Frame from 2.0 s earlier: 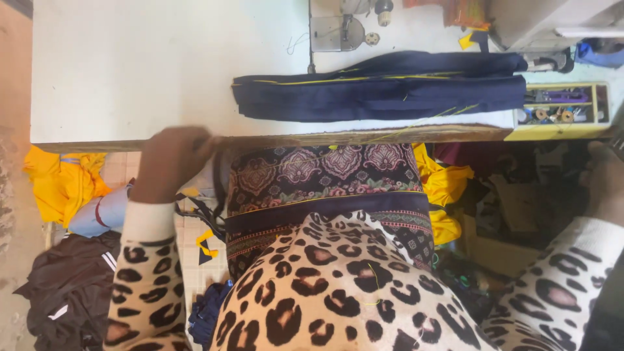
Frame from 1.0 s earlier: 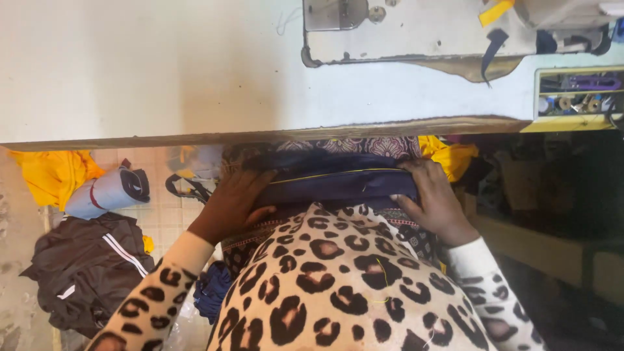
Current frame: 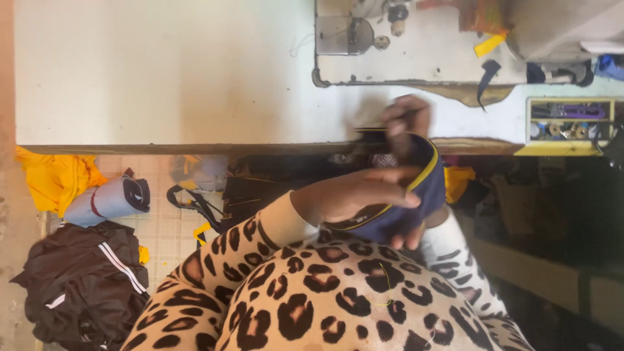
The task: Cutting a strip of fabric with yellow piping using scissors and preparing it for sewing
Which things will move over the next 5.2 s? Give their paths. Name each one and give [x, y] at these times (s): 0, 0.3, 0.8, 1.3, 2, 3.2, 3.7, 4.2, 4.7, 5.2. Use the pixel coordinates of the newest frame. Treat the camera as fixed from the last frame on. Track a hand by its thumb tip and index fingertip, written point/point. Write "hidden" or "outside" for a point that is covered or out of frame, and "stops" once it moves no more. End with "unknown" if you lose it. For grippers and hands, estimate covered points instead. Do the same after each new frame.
navy fabric strip with yellow piping: [421, 190] [325, 146] [321, 117] [326, 128] [342, 126] [312, 63] [291, 34] [285, 22] [288, 15] [289, 19]
left hand: [409, 204]/[444, 204] [304, 76]/[346, 65] [165, 79]/[169, 69] [323, 61]/[335, 42] [358, 71]/[363, 49] [345, 80]/[360, 65] [349, 58]/[346, 41] [345, 57]/[346, 23] [347, 39]/[346, 24] [339, 29]/[349, 17]
right hand: [414, 141]/[416, 119] [393, 173]/[333, 173] [452, 139]/[457, 138] [359, 91]/[368, 63] [375, 70]/[373, 83] [375, 70]/[369, 64] [367, 76]/[355, 56] [359, 67]/[350, 48] [364, 74]/[361, 40] [361, 67]/[361, 46]

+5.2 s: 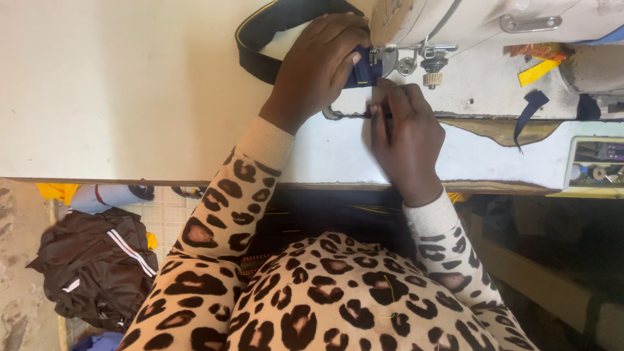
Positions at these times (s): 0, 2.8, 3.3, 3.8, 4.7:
navy fabric strip with yellow piping: [293, 44] [333, 52] [313, 46] [289, 39] [289, 39]
left hand: [354, 54]/[367, 42] [352, 30]/[347, 11] unknown

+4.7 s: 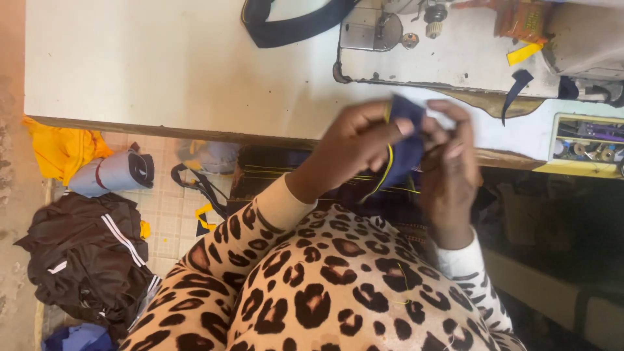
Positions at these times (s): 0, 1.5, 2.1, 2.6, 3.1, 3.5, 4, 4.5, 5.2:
navy fabric strip with yellow piping: [402, 146] hidden hidden [330, 91] [353, 109] [343, 104] [357, 111] [348, 94] [340, 77]
left hand: [403, 128]/[418, 119] [55, 141]/[30, 174] [368, 216]/[445, 161] [152, 43]/[161, 14] [322, 43]/[347, 28] [360, 63]/[366, 37] [372, 67]/[383, 40] [312, 34]/[320, 34] [390, 95]/[385, 61]

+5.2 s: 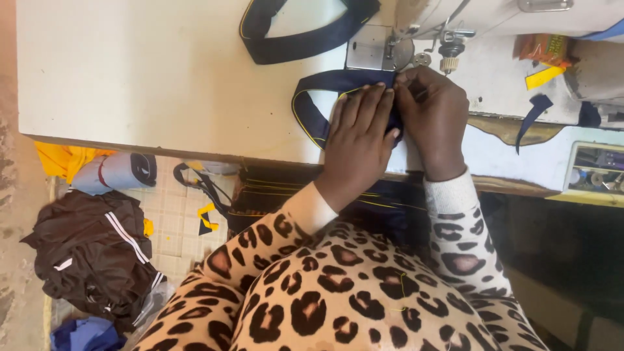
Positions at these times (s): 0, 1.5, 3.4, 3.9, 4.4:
navy fabric strip with yellow piping: [341, 105] [343, 31] [328, 40] [320, 30] hidden
left hand: [394, 128]/[389, 92] [384, 44]/[384, 27] [381, 49]/[384, 42] [375, 31]/[377, 22] unknown
right hand: [400, 84]/[399, 81] [387, 101]/[388, 60] unknown

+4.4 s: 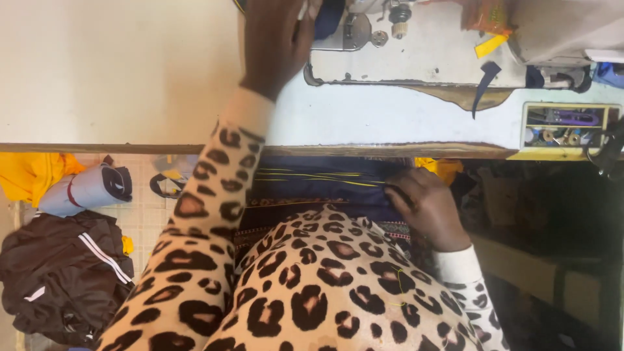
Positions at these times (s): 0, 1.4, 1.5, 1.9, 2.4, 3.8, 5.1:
navy fabric strip with yellow piping: hidden [257, 104] [273, 97] [306, 115] [320, 107] [312, 66] [297, 8]
right hand: [388, 190]/[390, 184] [399, 159]/[393, 159] [415, 138]/[418, 137] [444, 99]/[446, 94] [344, 123]/[346, 85] [369, 65]/[359, 55] [351, 72]/[343, 36]

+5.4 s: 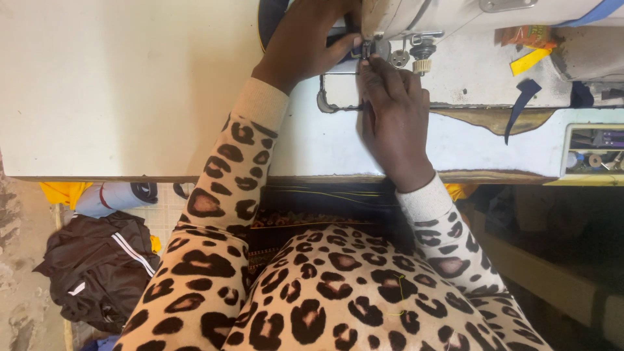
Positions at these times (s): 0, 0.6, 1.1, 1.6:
navy fabric strip with yellow piping: [307, 29] [299, 79] [310, 88] [306, 52]
left hand: [358, 40]/[352, 29] [346, 88]/[356, 57] [370, 93]/[367, 61] [354, 52]/[362, 29]
right hand: [371, 99]/[363, 61] [411, 117]/[407, 97] [414, 116]/[409, 97] [480, 107]/[479, 97]

